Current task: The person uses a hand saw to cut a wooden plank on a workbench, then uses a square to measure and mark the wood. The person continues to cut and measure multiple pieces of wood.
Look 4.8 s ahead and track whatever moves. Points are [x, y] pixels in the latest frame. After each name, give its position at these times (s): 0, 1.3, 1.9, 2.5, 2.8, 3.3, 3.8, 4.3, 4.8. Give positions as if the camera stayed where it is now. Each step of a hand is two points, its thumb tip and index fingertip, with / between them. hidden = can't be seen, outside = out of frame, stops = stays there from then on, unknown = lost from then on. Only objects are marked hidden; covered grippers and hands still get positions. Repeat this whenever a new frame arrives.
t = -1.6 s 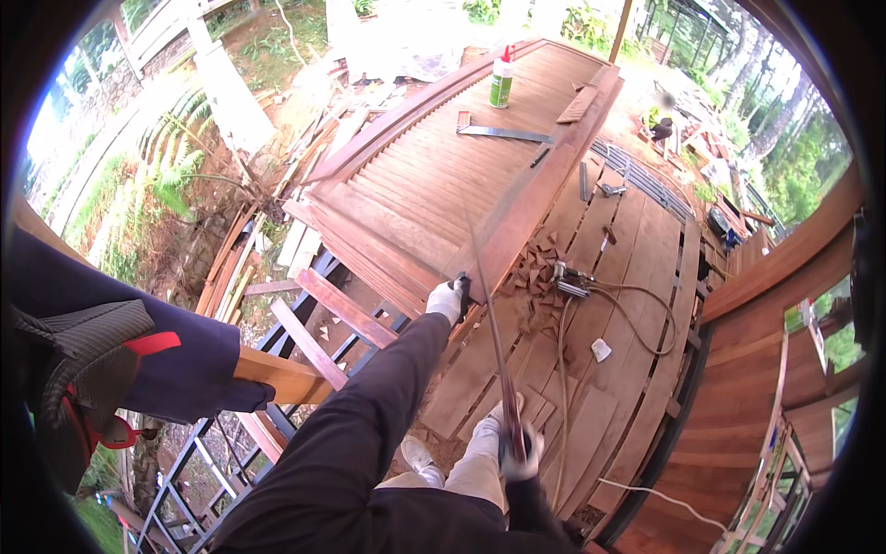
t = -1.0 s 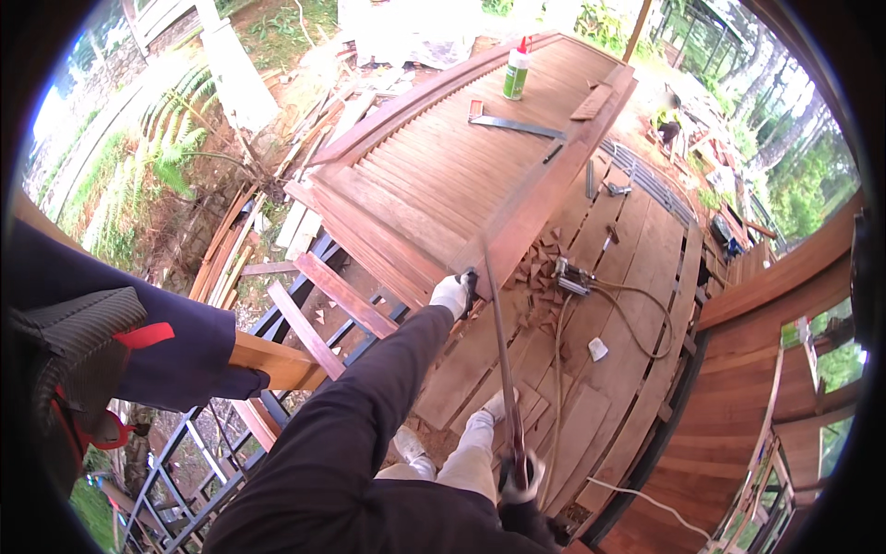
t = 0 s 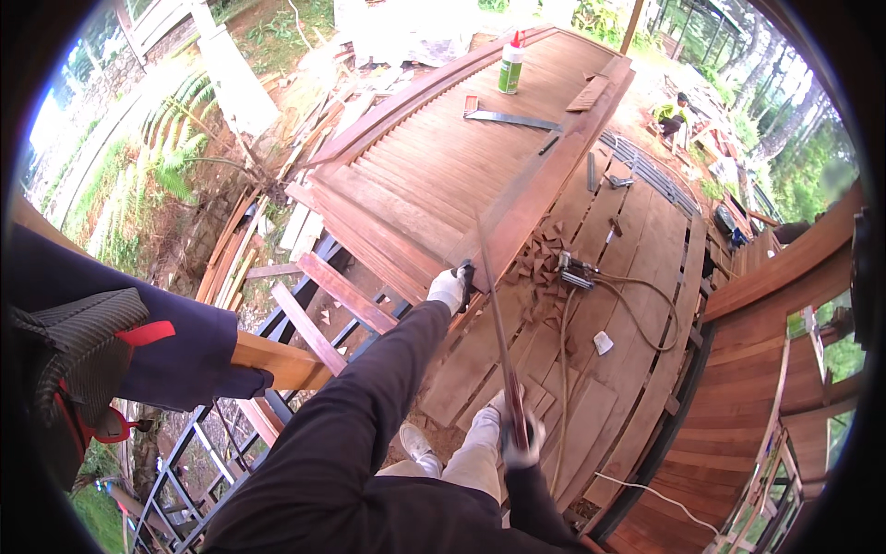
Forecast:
hand saw with dark red handle: [505, 357] [502, 364] [497, 368] [500, 317] [496, 395] [497, 376] [494, 370] [499, 376] [507, 374]
left hand: [465, 267]/[466, 283] [452, 257]/[454, 272] [449, 255]/[450, 274] [464, 258]/[463, 278] [441, 254]/[440, 269] [448, 251]/[448, 270] [448, 252]/[449, 272] [457, 254]/[456, 270] [463, 257]/[466, 274]
right hand: [506, 416]/[506, 417] [502, 433]/[506, 431] [497, 424]/[500, 415] [495, 376]/[503, 368] [496, 444]/[499, 441] [495, 436]/[502, 425] [493, 434]/[501, 427] [499, 435]/[504, 428] [507, 435]/[511, 433]

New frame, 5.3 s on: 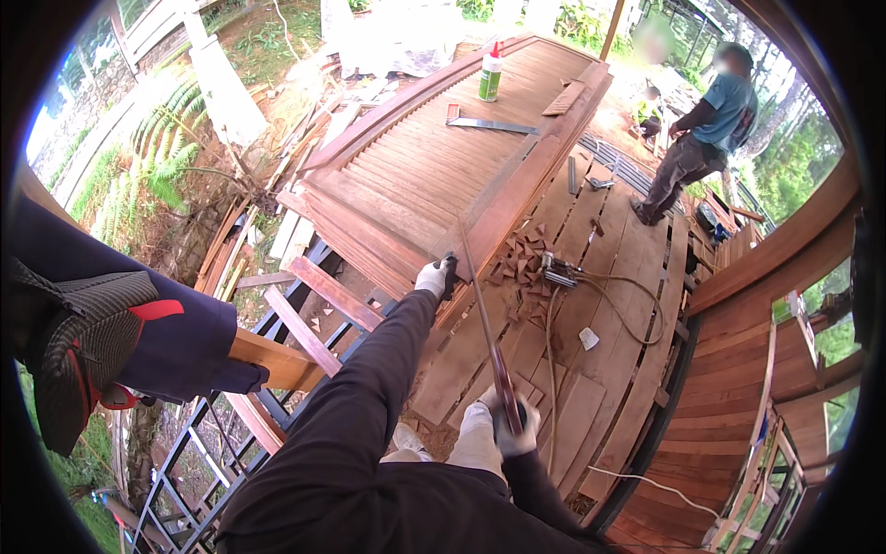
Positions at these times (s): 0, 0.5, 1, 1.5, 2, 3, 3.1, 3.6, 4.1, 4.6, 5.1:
hand saw with dark red handle: [491, 343] [488, 329] [488, 320] [479, 305] [476, 306] [480, 318] [485, 365] [497, 372] [535, 402] [565, 413] [583, 420]
triangular wood offcut: hidden hidden hidden hidden hidden hidden hidden [462, 278] [457, 275] [477, 224] [492, 211]
left hand: [447, 254]/[452, 271] [450, 255]/[455, 272] [456, 257]/[458, 271] [448, 256]/[451, 267] [444, 255]/[448, 268] [444, 251]/[447, 270] [445, 249]/[446, 267] [451, 250]/[453, 265] [460, 283]/[448, 251] [470, 229]/[462, 212] [491, 190]/[491, 191]
right hand: [499, 403]/[499, 401] [495, 388]/[498, 388] [492, 375]/[493, 377] [482, 364]/[487, 363] [479, 359]/[483, 361] [482, 372]/[484, 375] [485, 407]/[487, 407] [500, 432]/[501, 430] [546, 488]/[542, 487] [543, 507]/[549, 511] [605, 431]/[609, 433]

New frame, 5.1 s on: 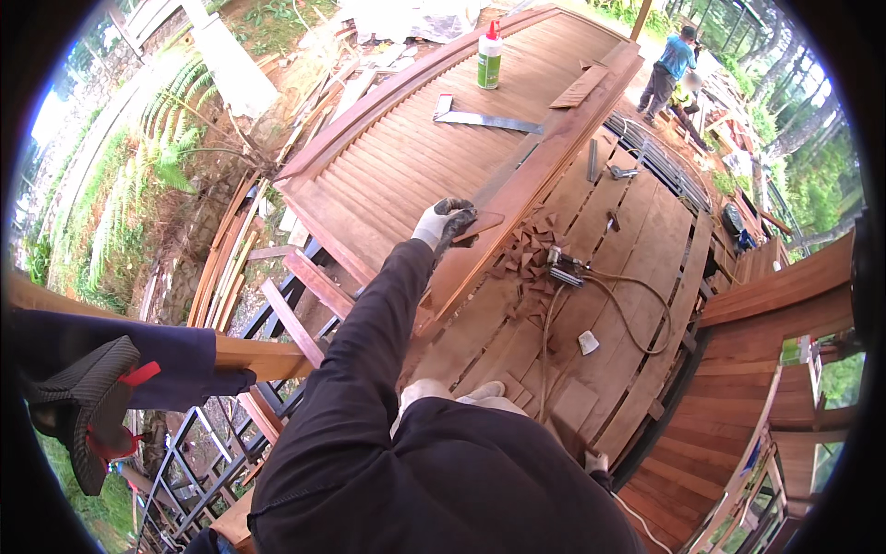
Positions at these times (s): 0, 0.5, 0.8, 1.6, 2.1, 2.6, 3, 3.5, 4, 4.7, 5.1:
hand saw with dark red handle: [565, 436] hidden hidden hidden [622, 346] [664, 229] [522, 151] [452, 152] stops
triangular wood offcut: [480, 223] [435, 194] [408, 177] stops
left hand: [471, 210]/[472, 209] [451, 204]/[464, 199] [443, 219]/[445, 202] [451, 280]/[430, 257] [354, 301]/[321, 308] [385, 253]/[340, 262] [381, 252]/[346, 273] [380, 246]/[361, 265] [407, 367]/[401, 377] [407, 342]/[389, 357] [391, 343]/[374, 359]
right hand: [583, 452]/[588, 453] [603, 403]/[606, 403] [611, 371]/[615, 372] [617, 306]/[624, 310] [622, 338]/[622, 339] [642, 255]/[648, 248] [558, 228]/[555, 210] [500, 204]/[485, 180] [460, 232]/[441, 208] [458, 241]/[434, 216] [455, 240]/[437, 216]

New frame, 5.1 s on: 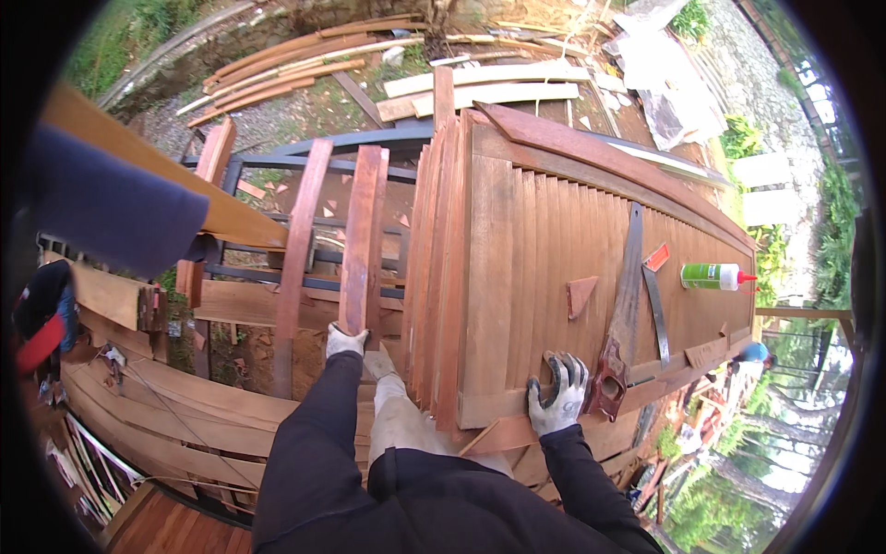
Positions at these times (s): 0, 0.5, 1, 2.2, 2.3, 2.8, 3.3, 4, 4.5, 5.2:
reddish plank with dark grain: [360, 238] [361, 283] [331, 212] [333, 236] stops
smooth pinkish-brown plank: [300, 235] [300, 235] [300, 235] [300, 235] [300, 235] [300, 235] [300, 219] [307, 235] [424, 287] [430, 294]
left hand: [367, 333]/[338, 325] [372, 397]/[364, 377] [341, 319]/[338, 304] [384, 328]/[349, 309] [384, 328]/[351, 310] [318, 296]/[290, 285] [306, 299]/[276, 291] [316, 244]/[308, 232] [412, 295]/[387, 277] [422, 294]/[401, 281]
right hand: [534, 384]/[552, 357] [522, 366]/[541, 344] [528, 369]/[544, 350] [545, 394]/[555, 368] [545, 395]/[556, 369] [548, 391]/[558, 370] [546, 391]/[558, 369] [528, 371]/[544, 354] [543, 371]/[553, 357] [538, 365]/[551, 353]

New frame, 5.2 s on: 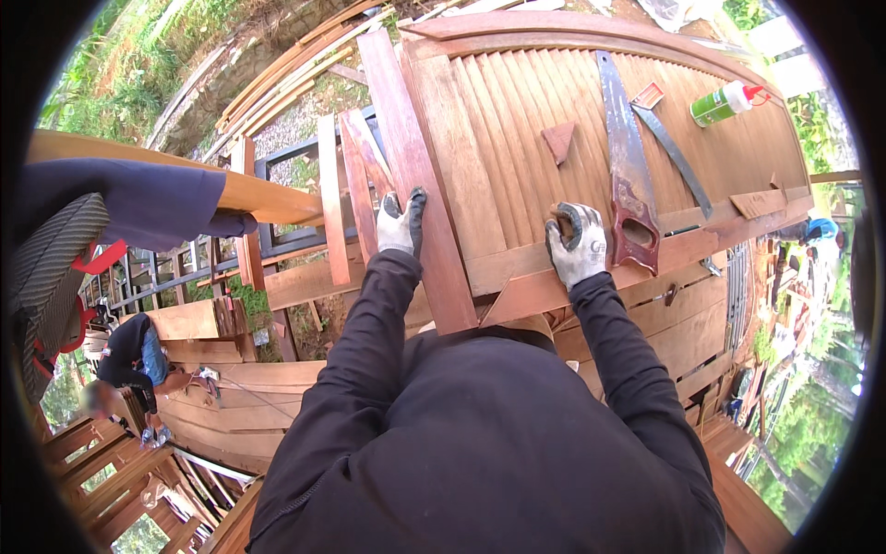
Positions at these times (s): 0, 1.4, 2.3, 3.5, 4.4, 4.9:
left hand: [418, 190]/[405, 191] [427, 201]/[416, 199] [423, 203]/[405, 201] [427, 207]/[415, 213] [440, 202]/[430, 199] [435, 196]/[423, 192]

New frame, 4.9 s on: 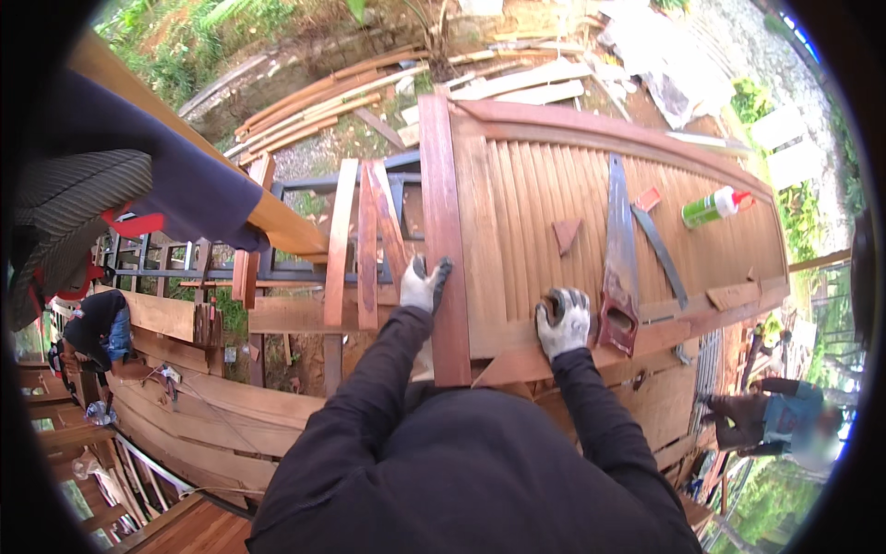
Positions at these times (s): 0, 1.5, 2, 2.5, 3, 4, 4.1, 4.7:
smooth pinkish-brown plank: [443, 238] [437, 243] [439, 245] [440, 244] [439, 246] [424, 249] stops
left hand: [445, 259]/[434, 254] [445, 262]/[425, 256] [441, 260]/[427, 256] [439, 259]/[427, 256] [439, 259]/[428, 257] [427, 264]/[410, 262] [423, 265]/[408, 262] [388, 301]/[388, 293]

